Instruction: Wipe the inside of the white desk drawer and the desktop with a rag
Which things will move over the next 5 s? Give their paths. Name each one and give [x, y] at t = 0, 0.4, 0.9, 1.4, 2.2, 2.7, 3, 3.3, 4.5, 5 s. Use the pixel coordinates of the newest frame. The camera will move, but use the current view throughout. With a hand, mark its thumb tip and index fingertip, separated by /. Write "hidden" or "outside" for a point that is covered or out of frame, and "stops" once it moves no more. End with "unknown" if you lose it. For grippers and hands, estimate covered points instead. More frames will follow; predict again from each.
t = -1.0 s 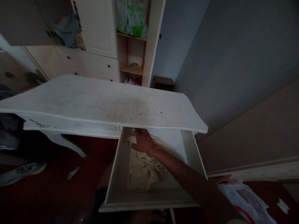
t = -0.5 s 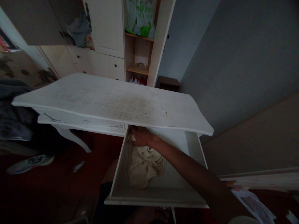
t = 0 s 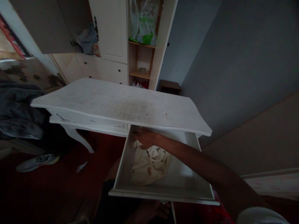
cream cloth rag: [149, 162] [150, 168] [149, 167] [147, 169] [170, 168] [179, 163] [175, 160] [169, 157] [136, 156] [127, 174]
white desk drawer: [164, 166] [164, 165] [164, 159] stops
right hand: [141, 147]/[133, 138] [138, 169]/[132, 162] [134, 178]/[128, 184] [136, 176]/[129, 181] [162, 184]/[156, 190] [178, 170]/[172, 156] [171, 147]/[171, 138] [160, 139]/[163, 132] [131, 135]/[129, 126] [117, 185]/[108, 185]

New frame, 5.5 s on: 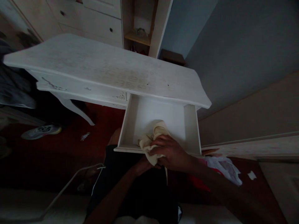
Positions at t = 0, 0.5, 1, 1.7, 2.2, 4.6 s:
cream cloth rag: [154, 142] [182, 143] [179, 130] [171, 124] [168, 125] [181, 81]
white desk drawer: [157, 127] [153, 127] [152, 131] [150, 130] [153, 132] [158, 127]
right hand: [157, 158]/[149, 156] [196, 159]/[181, 148] [186, 128]/[180, 127] [179, 122]/[167, 120] [168, 140]/[162, 118] [192, 79]/[189, 76]

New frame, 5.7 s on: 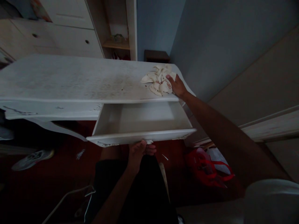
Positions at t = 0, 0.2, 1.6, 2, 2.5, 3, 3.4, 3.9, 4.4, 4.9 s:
white desk drawer: [143, 124] [141, 121] [143, 108] stops
left hand: [146, 141]/[152, 146] [145, 132]/[149, 138] [145, 105]/[148, 114] [112, 76]/[117, 81] [107, 79]/[110, 79] [99, 74]/[102, 74] stops

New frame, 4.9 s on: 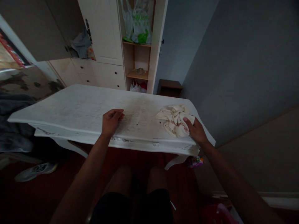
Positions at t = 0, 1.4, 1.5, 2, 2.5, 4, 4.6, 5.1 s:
cream cloth rag: [175, 120] [166, 122] [164, 120] [127, 148] [119, 151] [175, 160] [147, 156] [132, 153]
right hand: [185, 118]/[184, 117] [167, 121]/[174, 116] [162, 122]/[171, 113] [135, 159]/[129, 145] [119, 147]/[114, 144] [183, 162]/[177, 153] [156, 154]/[153, 145] [131, 153]/[124, 146]

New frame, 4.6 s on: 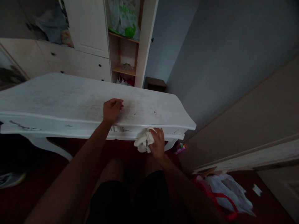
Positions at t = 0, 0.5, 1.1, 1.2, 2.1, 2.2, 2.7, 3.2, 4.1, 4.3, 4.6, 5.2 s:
cream cloth rag: [145, 141] [130, 140] [126, 146] [136, 146] [175, 131] [180, 119] [157, 112] [157, 112] [158, 113] [160, 113] [153, 114] [126, 106]
left hand: [121, 102]/[123, 102] [121, 102]/[123, 102] [121, 101]/[123, 101] [121, 101]/[123, 101] [120, 102]/[123, 101] [121, 101]/[123, 101] [120, 102]/[122, 101] [121, 102]/[123, 101] [169, 124]/[162, 101] [170, 122]/[164, 101] [154, 117]/[154, 103] [128, 109]/[122, 94]
right hand: [152, 139]/[150, 130] [129, 141]/[121, 135] [128, 150]/[124, 142] [136, 149]/[132, 142] [187, 125]/[185, 117] [191, 112]/[194, 104] [158, 109]/[157, 100] [170, 108]/[168, 100] [182, 104]/[180, 108] [182, 104]/[180, 109] [182, 105]/[180, 109] [188, 107]/[185, 111]

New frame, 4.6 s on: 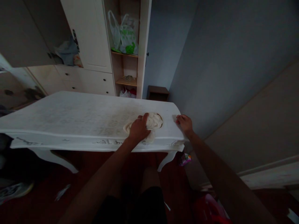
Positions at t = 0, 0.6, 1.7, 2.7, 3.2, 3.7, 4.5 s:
cream cloth rag: [147, 125] [120, 119] [121, 118] [120, 118] [121, 118] [120, 118] [133, 151]
white desk drawer: [146, 144] [146, 144] [146, 144] [143, 164] [142, 170] [143, 176] [151, 174]
left hand: [147, 129]/[148, 114] [121, 122]/[116, 108] [122, 122]/[116, 108] [122, 122]/[116, 109] [122, 123]/[116, 108] [122, 123]/[116, 109] [132, 163]/[125, 155]
right hand: [178, 114]/[177, 118] [183, 117]/[181, 120] [147, 142]/[146, 144] [147, 185]/[143, 193] [143, 201]/[136, 212] [146, 206]/outside [146, 211]/[142, 221]

